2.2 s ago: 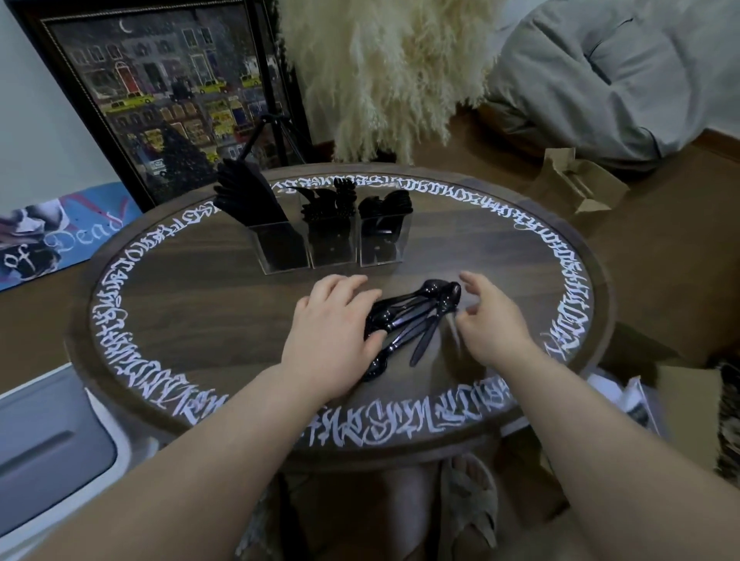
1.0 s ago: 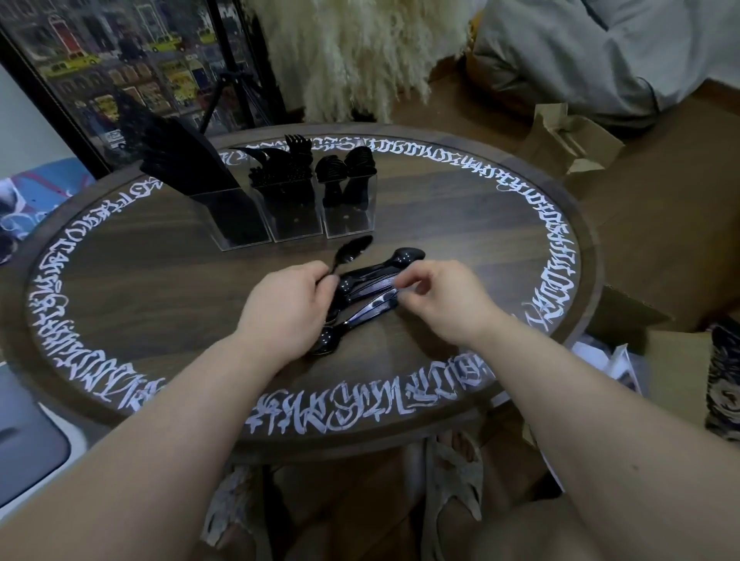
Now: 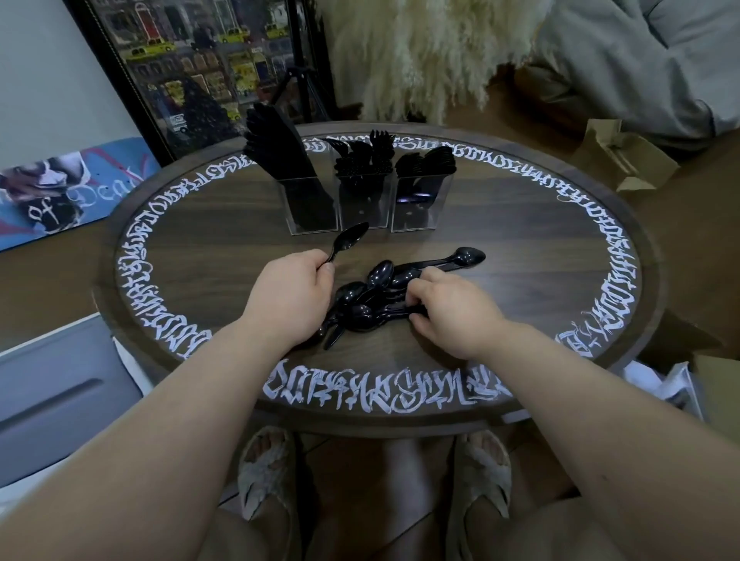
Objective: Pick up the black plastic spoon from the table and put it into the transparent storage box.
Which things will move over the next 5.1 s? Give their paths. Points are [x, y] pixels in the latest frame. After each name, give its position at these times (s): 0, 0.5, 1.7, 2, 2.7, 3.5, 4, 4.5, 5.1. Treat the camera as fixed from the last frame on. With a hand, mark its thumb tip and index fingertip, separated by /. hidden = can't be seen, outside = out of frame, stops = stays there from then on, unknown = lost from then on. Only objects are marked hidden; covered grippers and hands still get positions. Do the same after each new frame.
bunch of black plastic spoons: [341, 246] [376, 235] [357, 234] [363, 234] [339, 230] [362, 254] [342, 227] [364, 244] [359, 254]
left hand: [327, 256]/[328, 271] [307, 243]/[312, 256] [358, 240]/[362, 285] [362, 243]/[370, 278] [346, 245]/[374, 265] [372, 262]/[365, 280] [334, 245]/[345, 273] [377, 249]/[374, 281] [375, 280]/[360, 298]
right hand: [407, 309]/[406, 298] [396, 266]/[385, 268] [373, 228]/[379, 231] [377, 232]/[371, 244] [414, 209]/[400, 213] [371, 208]/[385, 232] [414, 228]/[402, 227] [388, 209]/[384, 200] [379, 231]/[370, 180]

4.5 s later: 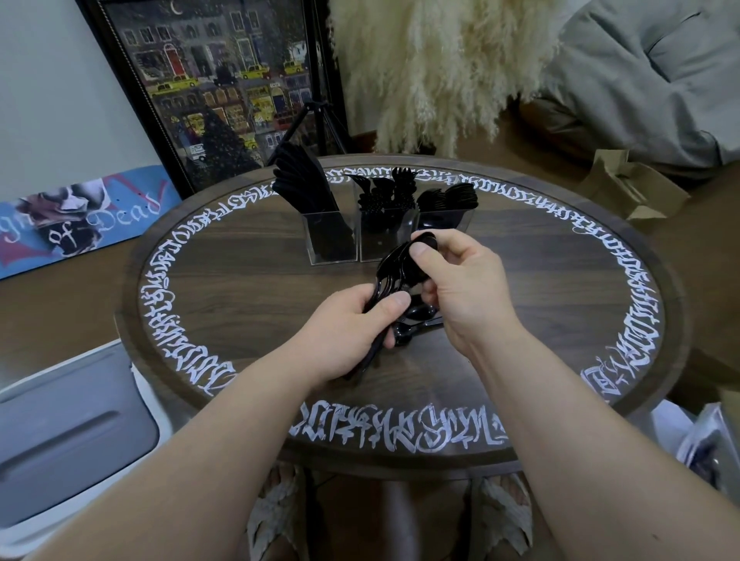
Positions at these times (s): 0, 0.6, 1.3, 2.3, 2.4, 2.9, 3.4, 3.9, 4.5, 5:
bunch of black plastic spoons: [391, 281] [385, 290] [390, 275] [434, 174] [428, 177] [428, 204] hidden hidden hidden hidden
bunch of black plastic spoons: hidden hidden hidden [449, 293] [449, 293] [449, 293] [449, 293] [451, 308] [472, 278] [430, 312]
left hand: [404, 287]/[399, 317] [401, 316]/[385, 335] [368, 285]/[371, 292] [408, 234]/[401, 180] [407, 238]/[400, 183] [403, 252]/[396, 195] [420, 326]/[417, 284] [424, 325]/[420, 310] [405, 303]/[400, 293] [361, 298]/[335, 264]
right hand: [415, 247]/[412, 239] [404, 267]/[396, 218] [429, 258]/[416, 230] [461, 148]/[445, 136] [450, 162]/[433, 141] [443, 204]/[435, 163] [476, 296]/[462, 263] [467, 312]/[467, 312] [468, 289]/[494, 312] [430, 324]/[435, 351]

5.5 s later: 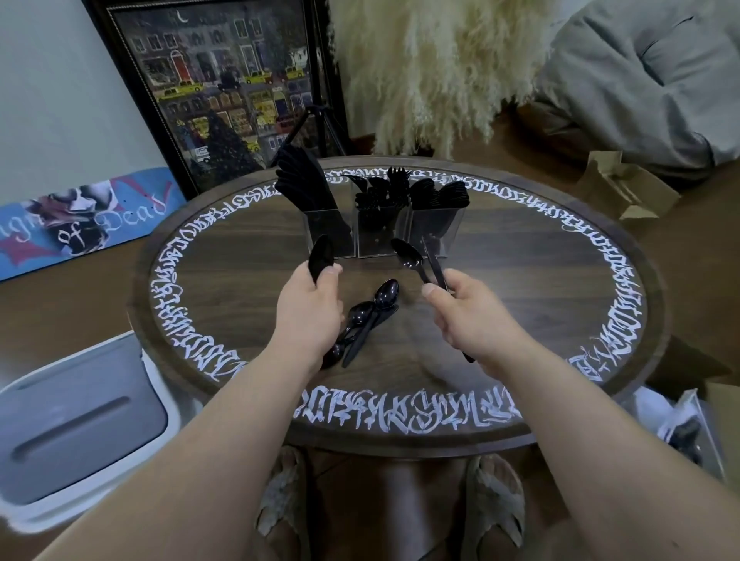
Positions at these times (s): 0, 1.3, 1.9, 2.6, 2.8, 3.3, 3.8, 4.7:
bunch of black plastic spoons: [425, 272] [389, 292] [358, 267] [384, 282] [398, 284] [400, 280] [407, 279] [506, 107]
left hand: [332, 265]/[339, 273] [381, 321]/[398, 320] [344, 280]/[356, 260] [366, 279]/[364, 306] [391, 297]/[390, 320] [380, 288]/[388, 290] [379, 285]/[388, 282] [443, 203]/[429, 155]
right hand: [423, 283]/[425, 298] [393, 290]/[394, 283] [407, 311]/[394, 314] [422, 285]/[414, 281] [417, 278]/[428, 272] [424, 273]/[415, 252] [433, 266]/[422, 252] [535, 101]/[520, 83]

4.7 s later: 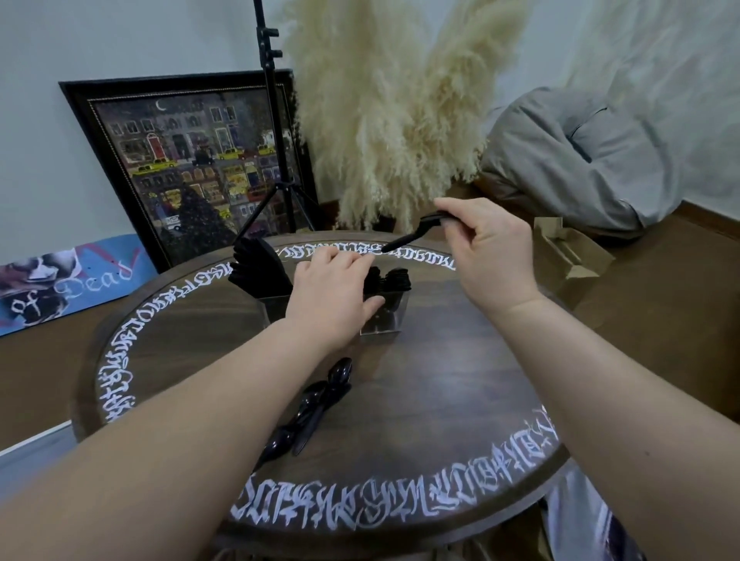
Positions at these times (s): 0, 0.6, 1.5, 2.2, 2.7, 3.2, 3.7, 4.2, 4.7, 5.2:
bunch of black plastic spoons: [416, 232] [390, 282] hidden hidden hidden hidden hidden hidden hidden hidden
bunch of black plastic spoons: [312, 407] [312, 407] [312, 407] [296, 415] [311, 411] [324, 434] [312, 451] [299, 431] [299, 402] [325, 419]
left hand: [384, 293]/[371, 249] [371, 296]/[373, 266] [301, 339]/[305, 304] [284, 438]/[280, 407] [287, 433]/[284, 408] [281, 444]/[283, 429] [275, 453]/[289, 438] [309, 414]/[313, 432] [320, 395]/[322, 404] [333, 430]/[333, 446]
right hand: [449, 217]/[437, 200] [398, 282]/[386, 256] [415, 311]/[419, 261] [332, 403]/[323, 373] [348, 403]/[345, 390] [367, 419]/[366, 410] [352, 443]/[357, 446] [335, 457]/[333, 462] [324, 415]/[320, 433] [362, 371]/[357, 386]

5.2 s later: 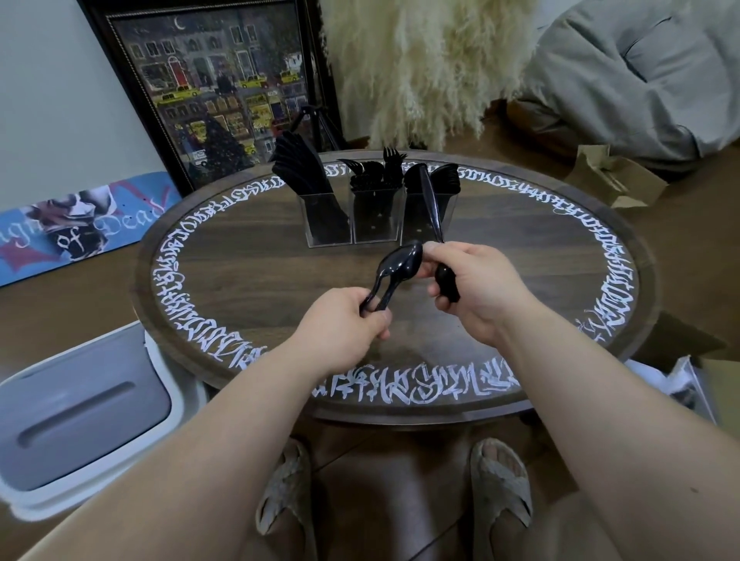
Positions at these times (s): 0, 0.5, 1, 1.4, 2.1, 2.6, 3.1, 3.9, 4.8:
bunch of black plastic spoons: [391, 275] [398, 271] [352, 251] [367, 278] [401, 286] [401, 280] [423, 261] [437, 130] [426, 171]
left hand: [388, 310]/[390, 323] [379, 286]/[384, 303] [341, 266]/[347, 278] [352, 280]/[357, 296] [389, 299]/[385, 329] [383, 291]/[387, 310] [398, 283]/[418, 269] [363, 208]/[349, 171] [351, 189]/[358, 179]
right hand: [419, 249]/[415, 261] [421, 256]/[423, 259] [463, 246]/[425, 260] [417, 297]/[404, 293] [413, 275]/[408, 258] [430, 266]/[409, 251] [451, 249]/[435, 232] [464, 102]/[452, 91] [420, 202]/[418, 151]

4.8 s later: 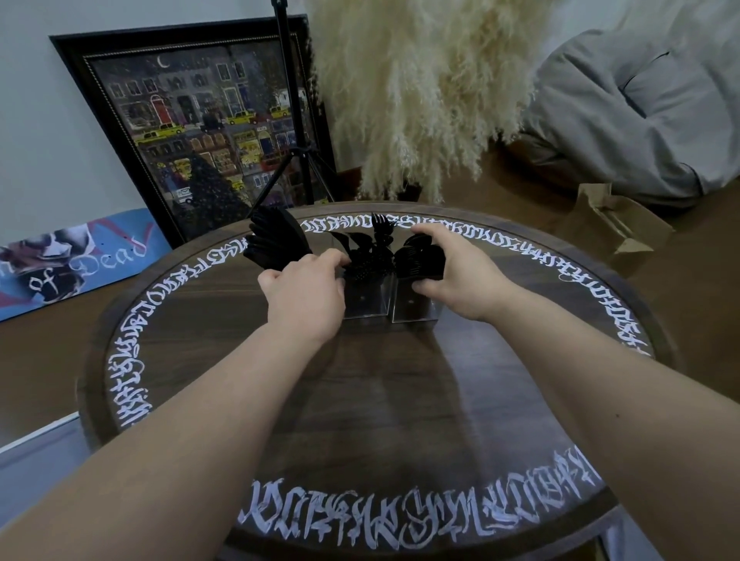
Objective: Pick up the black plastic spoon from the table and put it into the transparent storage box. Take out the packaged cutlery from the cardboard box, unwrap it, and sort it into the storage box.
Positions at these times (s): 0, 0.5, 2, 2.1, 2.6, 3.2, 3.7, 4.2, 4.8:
clear three-compartment cutlery storage box: [367, 293] [380, 333] [379, 321] stops
plastic bag of packaged black cutlery: [630, 540] [630, 540] [630, 540] [630, 540] [640, 534] [598, 493] [609, 503] [616, 505] [629, 514]
left hand: [335, 270]/[343, 256] [336, 310]/[346, 301] [372, 375]/[374, 330] [419, 402]/[424, 353] outside [626, 534]/[631, 511] [627, 543]/[635, 522] outside/[658, 539] [647, 560]/[652, 526]
right hand: [413, 285]/[411, 226] [429, 320]/[424, 256] [484, 375]/[513, 294] [523, 400]/[548, 319] outside [690, 549]/outside [646, 540]/outside outside outside

